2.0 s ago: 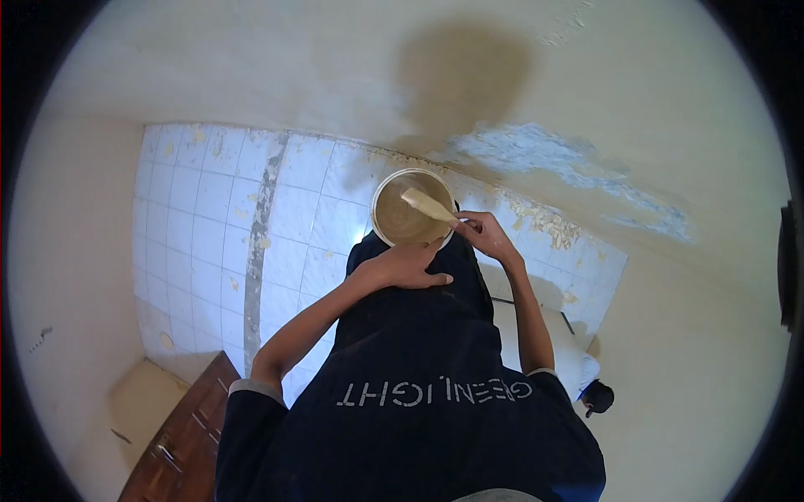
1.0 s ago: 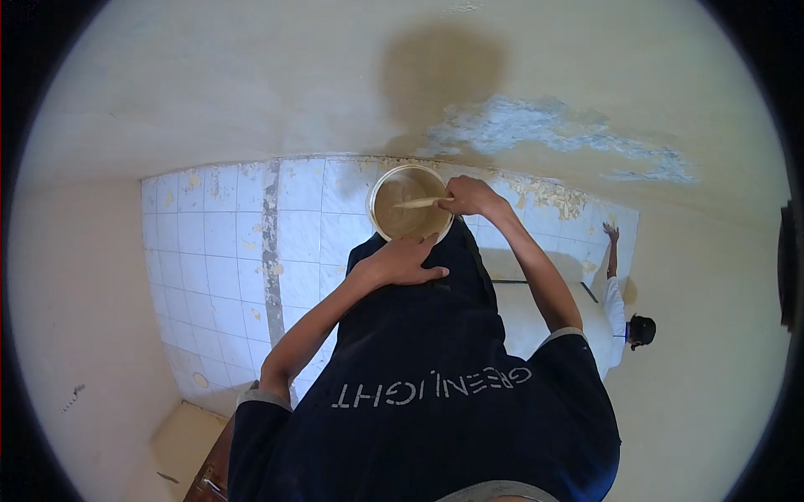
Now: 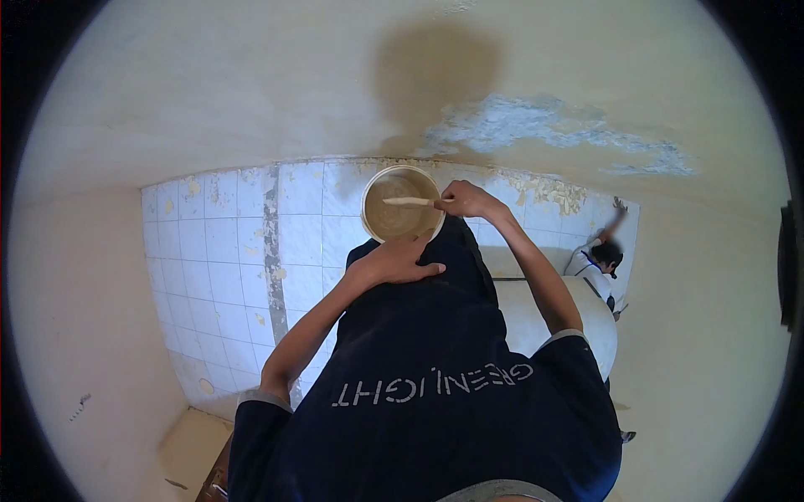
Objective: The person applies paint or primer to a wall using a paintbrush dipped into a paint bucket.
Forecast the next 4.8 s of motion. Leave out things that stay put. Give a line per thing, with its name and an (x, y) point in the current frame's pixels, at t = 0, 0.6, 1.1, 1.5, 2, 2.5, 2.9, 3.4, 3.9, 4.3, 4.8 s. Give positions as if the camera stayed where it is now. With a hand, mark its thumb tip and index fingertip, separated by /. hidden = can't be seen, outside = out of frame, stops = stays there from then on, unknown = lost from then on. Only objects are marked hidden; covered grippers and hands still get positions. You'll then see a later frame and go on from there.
white paint bucket: (402, 206) (416, 206) (417, 205) (458, 202) (516, 220) (516, 220) (518, 221) (521, 231) (516, 228) (476, 217) (461, 208)
wide cream paintbrush: (412, 202) (423, 204) (426, 197) (538, 152) (625, 124) (609, 113) (624, 102) (632, 100) (597, 106) (547, 121) (521, 137)
left hand: (442, 270)/(435, 220) (446, 273)/(438, 231) (452, 266)/(443, 222) (483, 249)/(465, 214) (537, 254)/(521, 225) (539, 252)/(517, 223) (542, 254)/(519, 228) (544, 260)/(521, 236) (537, 264)/(519, 240) (504, 250)/(484, 221) (487, 246)/(465, 217)
right hand: (436, 204)/(457, 211) (441, 207)/(460, 214) (451, 208)/(459, 212) (545, 190)/(530, 184) (628, 144)/(606, 146) (615, 129)/(594, 139) (629, 119)/(607, 131) (637, 116)/(616, 133) (603, 124)/(585, 151) (550, 135)/(538, 161) (526, 158)/(513, 162)

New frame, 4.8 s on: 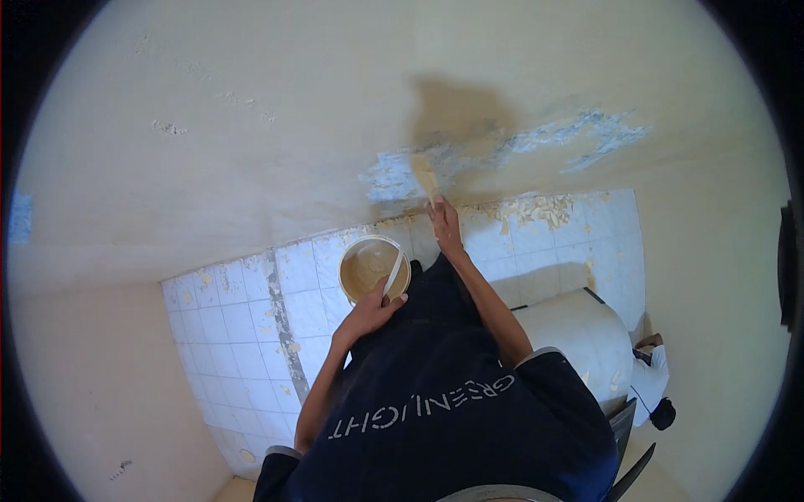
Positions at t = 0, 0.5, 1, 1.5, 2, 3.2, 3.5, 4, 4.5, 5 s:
wide cream paintbrush: (427, 181) (406, 144) (413, 142) (440, 149) (404, 162) (366, 164) (388, 188) (412, 185) (447, 110) (439, 116)
right hand: (436, 199)/(429, 207) (413, 164)/(409, 169) (420, 160)/(415, 181) (444, 168)/(440, 195) (414, 182)/(412, 204) (371, 178)/(375, 196) (397, 203)/(404, 225) (421, 198)/(427, 221) (458, 128)/(447, 165) (450, 140)/(444, 171)

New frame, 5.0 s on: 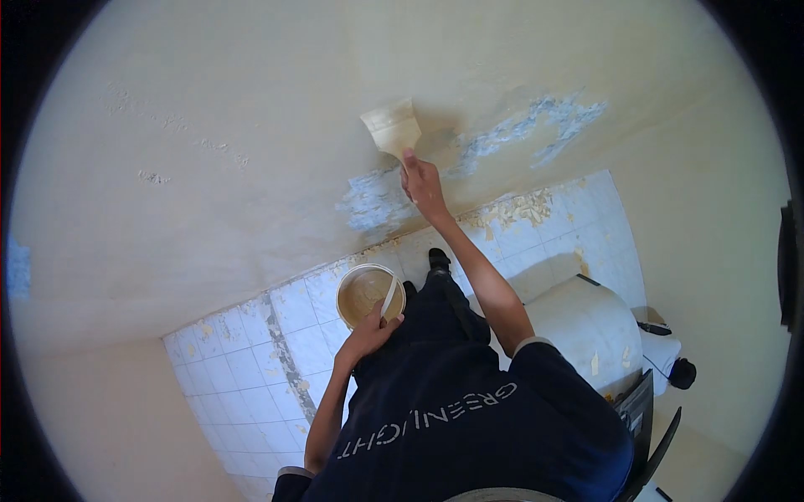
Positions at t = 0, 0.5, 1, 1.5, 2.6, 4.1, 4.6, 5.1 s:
wide cream paintbrush: (396, 134) (402, 140) (456, 141) (496, 131) (486, 128) (478, 194) (375, 263) (380, 289)
left hand: (400, 317)/(384, 298) (401, 321)/(386, 298) (400, 315)/(385, 295) (396, 312)/(380, 292) (401, 313)/(389, 292) (403, 305)/(392, 284) (416, 318)/(407, 291) (416, 320)/(409, 294)
right hand: (409, 154)/(410, 185) (414, 159)/(413, 192) (471, 158)/(456, 192) (506, 154)/(486, 165) (492, 155)/(488, 156) (482, 216)/(481, 222) (401, 275)/(390, 257) (397, 291)/(390, 285)

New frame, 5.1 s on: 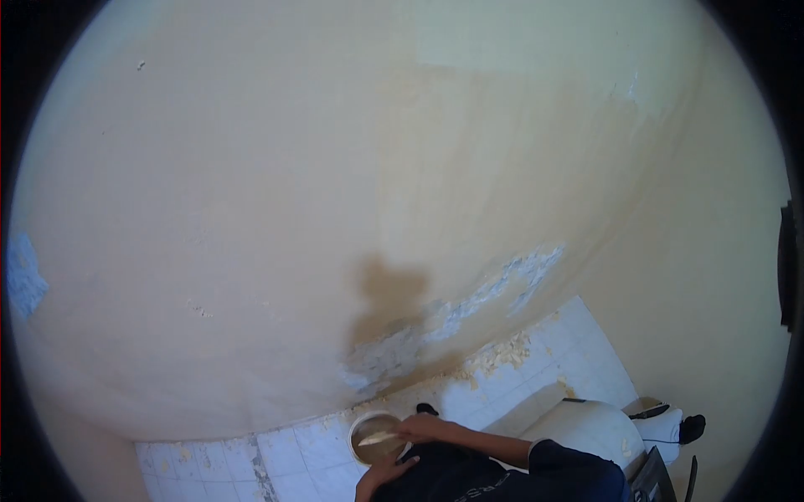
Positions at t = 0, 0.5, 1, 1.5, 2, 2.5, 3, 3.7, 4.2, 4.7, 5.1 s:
white paint bucket: (379, 437) (386, 437) (388, 441) (385, 441) (384, 440) (383, 442) (379, 444) (377, 443) (368, 442) (377, 424) (389, 424)
wide cream paintbrush: (382, 437) (395, 432) (391, 433) (391, 439) (391, 437) (394, 435) (388, 432) (386, 428) (379, 431) (401, 360) (427, 225)
left hand: (419, 459)/(409, 440) (425, 460)/(410, 440) (433, 461)/(419, 446) (433, 462)/(418, 446) (431, 458)/(415, 444) (432, 458)/(418, 443) (426, 461)/(412, 447) (429, 457)/(413, 441) (413, 451)/(395, 435) (397, 430)/(390, 418) (405, 432)/(398, 423)
right hand: (398, 438)/(391, 433) (414, 435)/(403, 430) (405, 435)/(396, 433) (401, 441)/(403, 439) (398, 437)/(400, 437) (401, 435)/(404, 434) (395, 435)/(397, 434) (392, 433)/(397, 432) (402, 426)/(391, 424) (422, 375)/(409, 378) (448, 273)/(449, 244)

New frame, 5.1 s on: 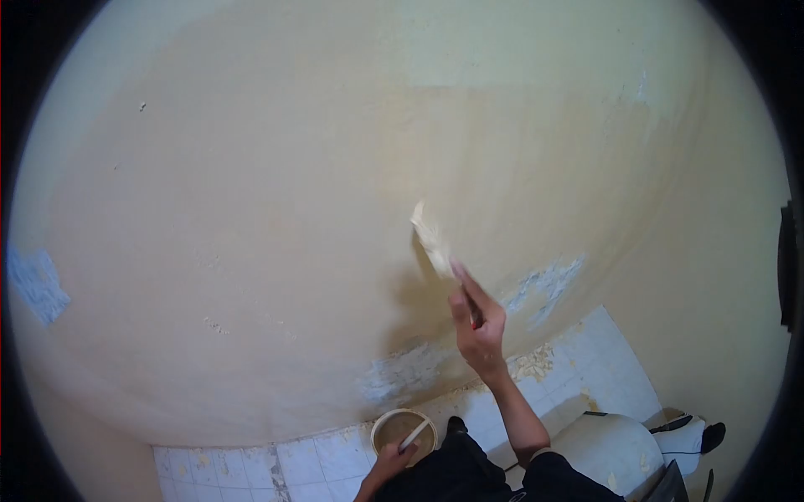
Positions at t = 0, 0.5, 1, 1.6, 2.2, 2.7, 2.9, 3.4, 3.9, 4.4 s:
white paint bucket: (403, 437) (396, 444) (396, 444) (396, 449) (392, 454) (393, 454) (399, 448) (399, 448) (405, 448) (396, 456)
wide cream paintbrush: (433, 246) (430, 140) (431, 128) (408, 167) (418, 206) (443, 323) (498, 204) (455, 310) (464, 129) (451, 288)
left hand: (418, 445)/(412, 436) (416, 451)/(409, 443) (416, 452)/(408, 441) (416, 457)/(409, 446) (409, 461)/(400, 451) (409, 458)/(403, 448) (416, 453)/(409, 443) (417, 454)/(411, 444) (423, 455)/(415, 445) (409, 458)/(402, 447)
right hand: (454, 294)/(456, 264) (444, 205)/(448, 160) (451, 200)/(446, 149) (437, 229)/(422, 182) (432, 277)/(421, 232) (459, 359)/(466, 322) (509, 264)/(524, 217) (478, 334)/(467, 303) (516, 164)/(505, 136) (459, 326)/(456, 296)

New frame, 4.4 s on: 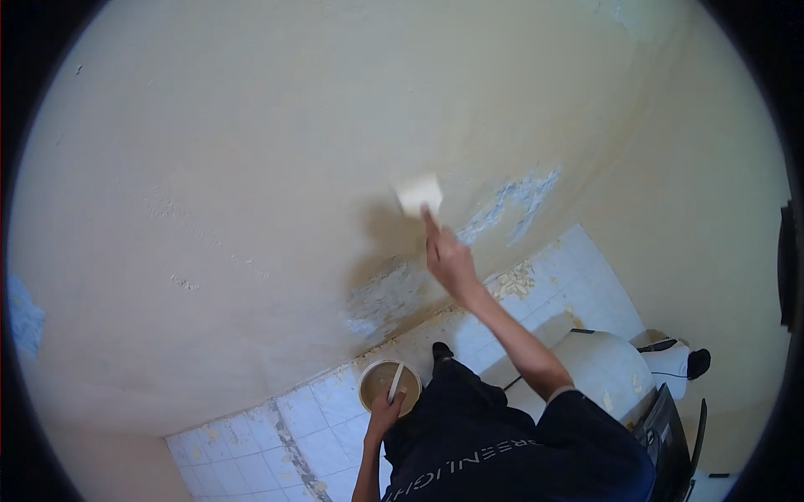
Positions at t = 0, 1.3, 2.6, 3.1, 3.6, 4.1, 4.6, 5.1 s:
white paint bucket: (389, 389) (400, 384) (456, 358) (448, 361) (444, 370) stops
wide cream paintbrush: (421, 200) (445, 233) (449, 233) (475, 101) (450, 219) (486, 198) (481, 122) (463, 131)
left hand: (403, 390)/(394, 378) (414, 383)/(401, 374) (476, 363)/(465, 357) (464, 361)/(452, 352) (457, 373)/(446, 365) stops
right hand: (434, 239)/(427, 207) (462, 260)/(452, 239) (463, 262)/(450, 230) (486, 146)/(482, 110) (488, 228)/(474, 212) (513, 235)/(501, 222) (502, 159)/(494, 122) (476, 176)/(471, 138)

